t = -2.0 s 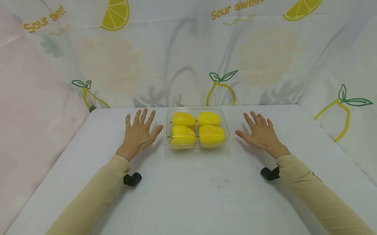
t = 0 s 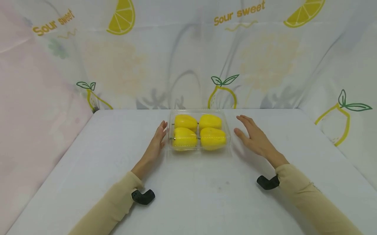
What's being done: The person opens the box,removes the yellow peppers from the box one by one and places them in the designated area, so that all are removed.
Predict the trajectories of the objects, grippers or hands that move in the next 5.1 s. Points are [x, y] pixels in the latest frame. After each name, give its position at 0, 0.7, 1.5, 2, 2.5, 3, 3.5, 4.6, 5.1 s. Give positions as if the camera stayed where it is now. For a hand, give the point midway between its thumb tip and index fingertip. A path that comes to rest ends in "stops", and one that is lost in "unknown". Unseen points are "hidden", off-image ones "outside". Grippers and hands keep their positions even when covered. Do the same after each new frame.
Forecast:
left hand: [159, 123] [165, 129] [171, 136] [170, 136] unknown
right hand: [233, 124] [222, 130] [212, 140] [212, 140] [213, 140] [213, 140] [213, 140] [218, 139] [216, 140]

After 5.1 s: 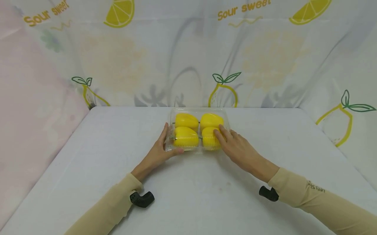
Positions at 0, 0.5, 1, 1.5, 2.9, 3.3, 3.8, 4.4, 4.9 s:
clear plastic clamshell box: [200, 130] [200, 130] [199, 130] [200, 129] [200, 122] [200, 120] [200, 117] [200, 114] [201, 114]
right hand: [218, 139] [219, 139] [220, 139] [221, 139] [230, 99] [229, 95] [226, 95] [221, 103] [222, 105]

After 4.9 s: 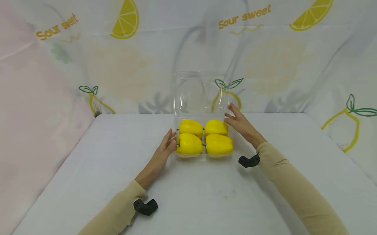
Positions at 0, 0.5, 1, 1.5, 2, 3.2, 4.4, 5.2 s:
left hand: [171, 136] [170, 129] [171, 122] [175, 121] [175, 123] stops
right hand: [225, 110] [227, 116] [223, 128] [216, 143] [214, 145] [215, 145] [217, 142] [221, 137]

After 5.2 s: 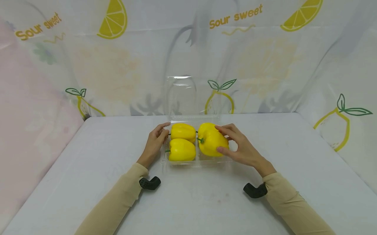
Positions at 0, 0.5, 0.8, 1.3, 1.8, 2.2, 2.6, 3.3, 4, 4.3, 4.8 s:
yellow bell pepper: [214, 142] [216, 139] [217, 137] [220, 135] [223, 133] [225, 132] [226, 133] [233, 128] [238, 125] [240, 124] [242, 123]
right hand: [214, 139] [216, 136] [218, 135] [220, 133] [223, 130] [225, 128] [224, 130] [234, 125] [239, 121] [241, 119] [243, 118]

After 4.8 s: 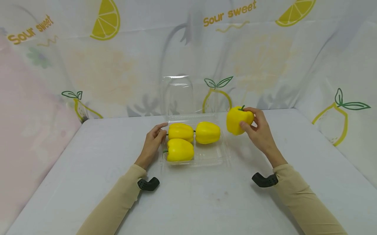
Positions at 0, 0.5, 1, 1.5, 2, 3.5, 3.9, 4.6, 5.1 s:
yellow bell pepper: [239, 121] [242, 121] [241, 123] [242, 126] [242, 128] [238, 127] [237, 126] stops
right hand: [239, 116] [241, 116] [240, 119] [240, 121] [239, 123] [236, 118] [234, 117] stops

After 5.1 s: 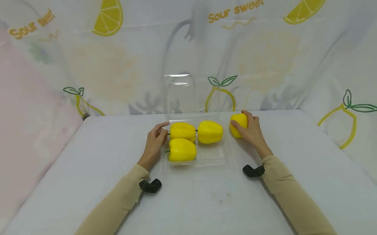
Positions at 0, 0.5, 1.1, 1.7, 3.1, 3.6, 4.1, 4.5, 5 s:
right hand: [235, 116] [236, 116] [236, 114] [235, 113] [225, 115] [222, 117] [217, 119] [214, 122] [209, 127]

